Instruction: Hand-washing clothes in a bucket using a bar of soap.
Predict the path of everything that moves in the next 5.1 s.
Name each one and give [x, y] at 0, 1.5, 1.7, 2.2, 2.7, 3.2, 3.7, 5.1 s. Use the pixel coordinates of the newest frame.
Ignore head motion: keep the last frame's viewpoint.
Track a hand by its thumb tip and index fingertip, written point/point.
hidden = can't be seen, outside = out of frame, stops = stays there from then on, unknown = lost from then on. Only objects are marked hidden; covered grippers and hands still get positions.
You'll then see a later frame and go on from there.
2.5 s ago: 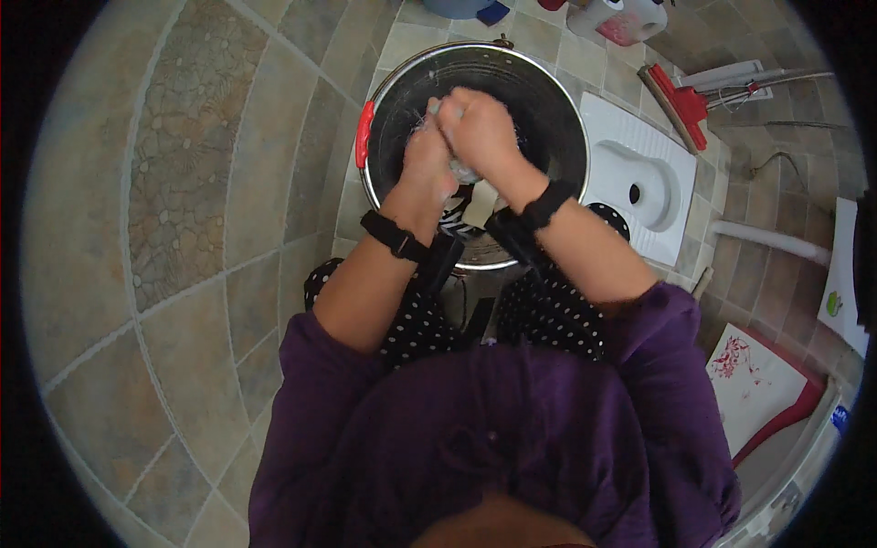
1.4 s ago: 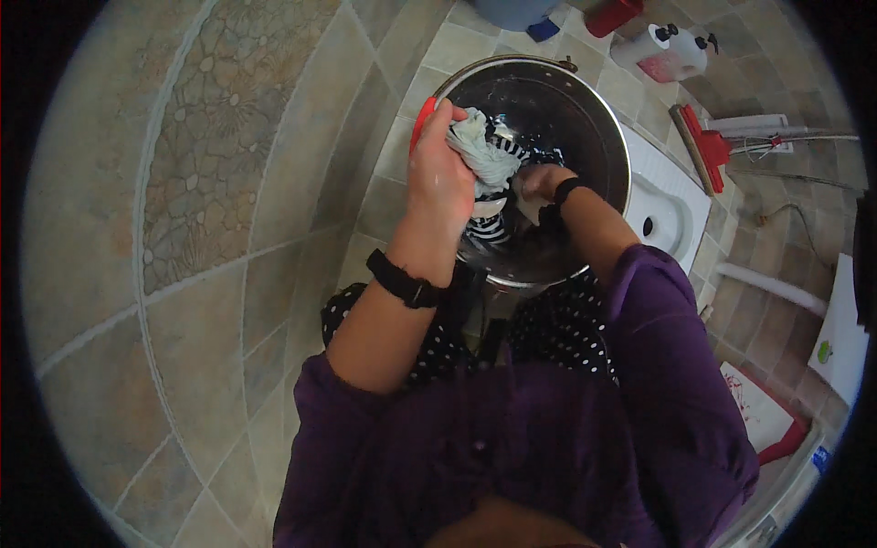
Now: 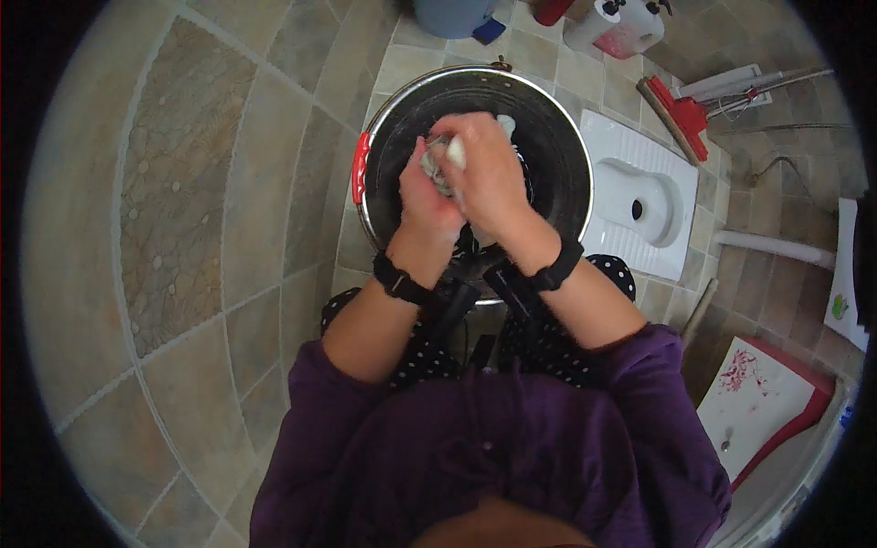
pale green garment: [436, 164] [483, 190] [481, 172] [454, 204] [464, 182] [468, 134] [452, 194] [454, 176]
white bar of soap: [455, 152] [526, 129] [550, 125] [460, 155] [553, 175] [444, 174] [494, 123] hidden
left hand: [422, 135]/[447, 129] [454, 156]/[498, 146] [439, 137]/[485, 135] [454, 165]/[492, 153] [420, 144]/[475, 138] [445, 156]/[493, 135] [423, 163]/[470, 143] [433, 133]/[460, 130]
right hand: [441, 156]/[443, 134] [498, 123]/[509, 105] [517, 127]/[518, 101] [445, 176]/[452, 134] [520, 129]/[506, 118] [421, 185]/[423, 151] [480, 128]/[485, 110] [463, 153]/[466, 147]

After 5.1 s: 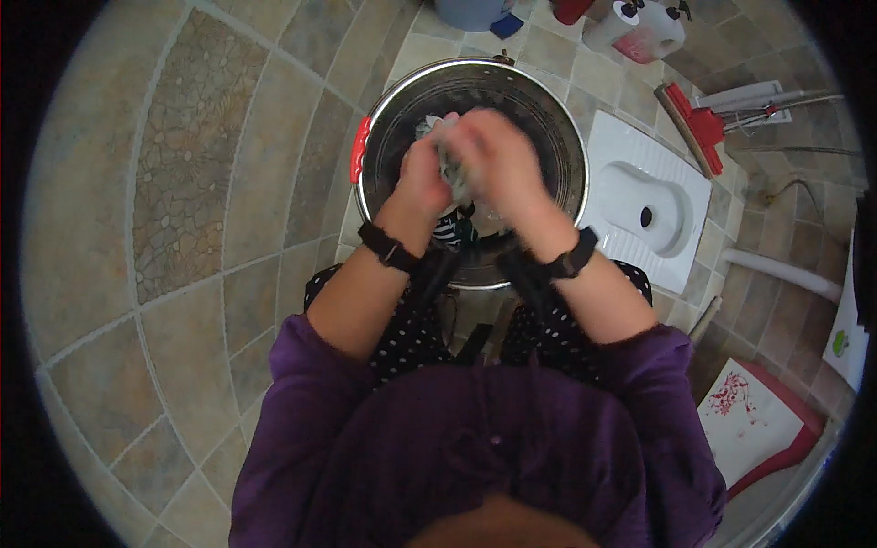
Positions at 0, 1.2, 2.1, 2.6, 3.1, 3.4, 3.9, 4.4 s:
pale green garment: [449, 158] [446, 144] [466, 162] [444, 139] [461, 147] [481, 117] [475, 155] [447, 135]
left hand: [435, 117]/[463, 115] [403, 109]/[436, 108] [444, 129]/[473, 131] [424, 125]/[451, 131] [428, 108]/[472, 114] [442, 120]/[479, 133] [458, 122]/[478, 121] [418, 111]/[441, 104]
right hand: [454, 136]/[459, 130] [447, 155]/[455, 123] [471, 120]/[479, 131] [453, 129]/[461, 140] [449, 141]/[448, 113] [466, 115]/[479, 109] [472, 117]/[481, 122] [463, 119]/[462, 113]

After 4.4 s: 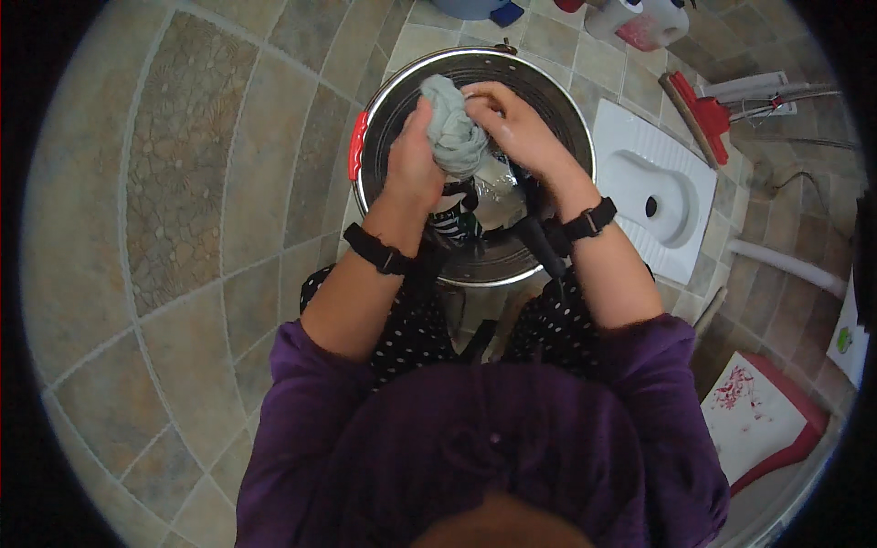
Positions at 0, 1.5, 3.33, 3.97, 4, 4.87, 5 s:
pale green garment: [452, 127] [468, 109] [462, 152] [466, 150] [468, 153] [451, 132] [450, 131]
left hand: [422, 103]/[445, 95] [428, 102]/[443, 93] [434, 118]/[466, 117] [427, 117]/[461, 120] [432, 114]/[467, 120] [418, 104]/[453, 109] [439, 112]/[470, 115]
right hand: [469, 111]/[467, 104] [476, 125]/[486, 91] [456, 114]/[470, 119] [456, 118]/[465, 121] [471, 106]/[481, 110] [406, 201]/[407, 188] [440, 135]/[446, 135]

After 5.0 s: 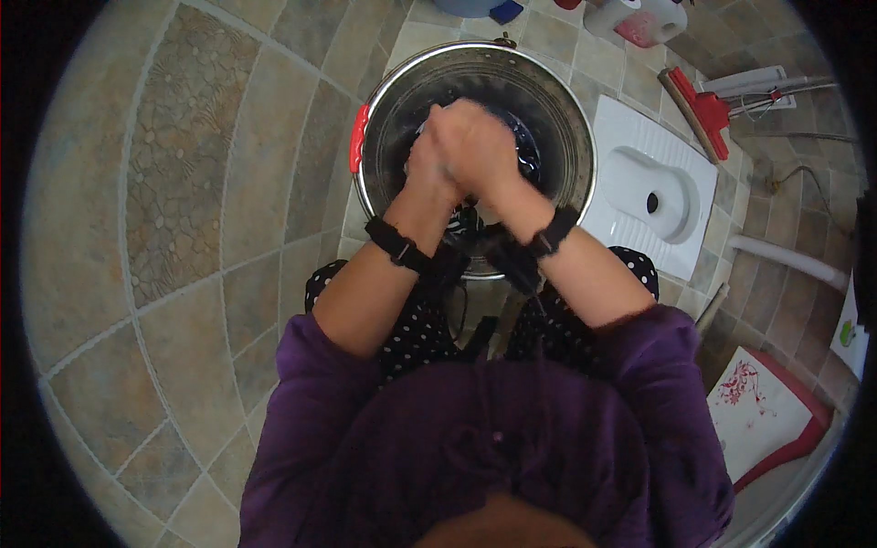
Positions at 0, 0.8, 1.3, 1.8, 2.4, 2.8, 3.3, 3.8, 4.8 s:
pale green garment: [445, 125] [434, 118] [447, 133] [476, 158] [445, 141] [444, 128] [443, 138] [454, 144] [457, 130]
left hand: [434, 107]/[465, 110] [364, 82]/[410, 76] [413, 109]/[444, 108] [444, 104]/[472, 118] [374, 83]/[413, 87] [411, 97]/[465, 96] [416, 116]/[445, 123] [414, 91]/[432, 107] [442, 108]/[473, 114]
right hand: [435, 129]/[441, 129] [466, 117]/[447, 100] [416, 153]/[424, 147] [475, 109]/[479, 116] [467, 131]/[472, 134] [412, 178]/[416, 153] [425, 131]/[444, 131] [443, 145]/[455, 119] [450, 119]/[465, 121]

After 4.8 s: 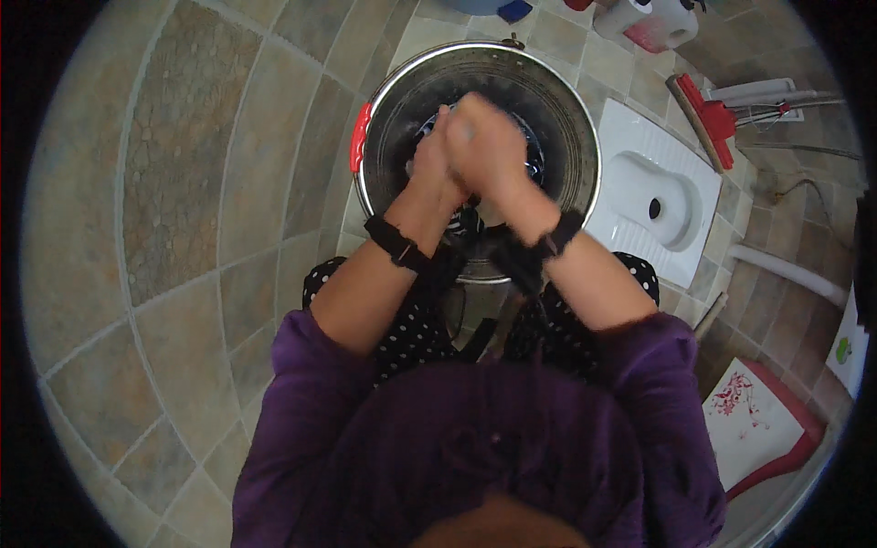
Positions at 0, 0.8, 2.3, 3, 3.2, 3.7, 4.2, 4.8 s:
pale green garment: [460, 132] [469, 119] hidden [487, 131] [448, 138] [467, 170] [461, 128] [462, 129]
left hand: [447, 108]/[478, 115] [427, 124]/[431, 121] [413, 131]/[437, 128] [429, 153]/[438, 148] [423, 143]/[437, 155] [434, 132]/[463, 135] [413, 144]/[425, 149] [424, 152]/[441, 155]
right hand: [454, 120]/[469, 123] [460, 124]/[478, 113] [411, 140]/[422, 142] [484, 150]/[488, 139] [460, 145]/[461, 132] [450, 121]/[456, 125] [478, 119]/[488, 120] [455, 123]/[458, 121]

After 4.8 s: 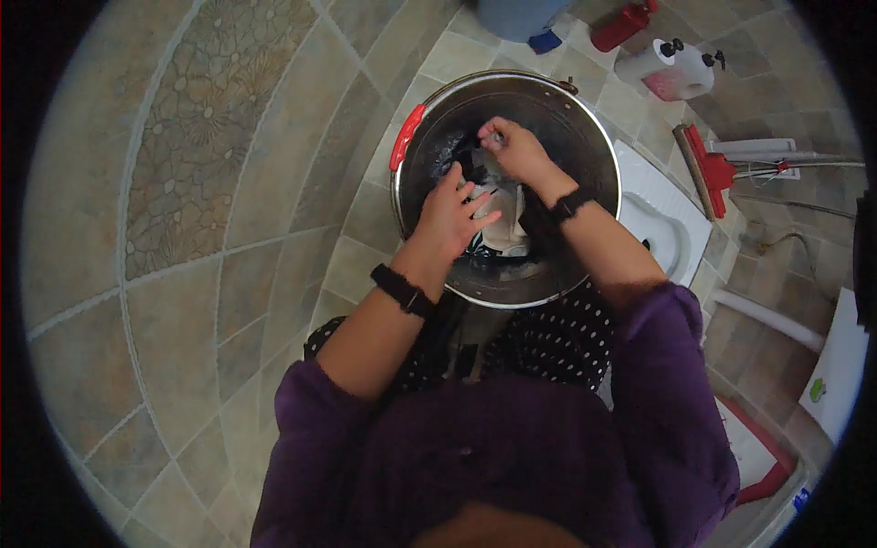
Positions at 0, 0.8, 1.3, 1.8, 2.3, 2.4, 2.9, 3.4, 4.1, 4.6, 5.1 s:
pale green garment: [491, 151] [497, 182] [501, 161] [534, 150] [536, 144] [532, 148] [564, 158] [566, 135] [532, 145] [517, 122] [537, 143]
left hand: [455, 167]/[467, 173] [469, 142]/[493, 145] [461, 106]/[490, 112] [487, 120]/[498, 114] [474, 102]/[476, 105] [473, 97]/[475, 103] [485, 107]/[476, 91] [533, 140]/[526, 131] [485, 87]/[497, 91] [478, 67]/[533, 66] [489, 93]/[496, 89]
right hand: [485, 144]/[487, 142] [498, 135]/[499, 146] [532, 149]/[520, 155] [596, 159]/[592, 149] [588, 154]/[591, 148] [572, 161]/[579, 155] [609, 123]/[593, 125] [609, 131]/[588, 96] [596, 142]/[588, 120] [529, 153]/[533, 113] [580, 125]/[555, 113]

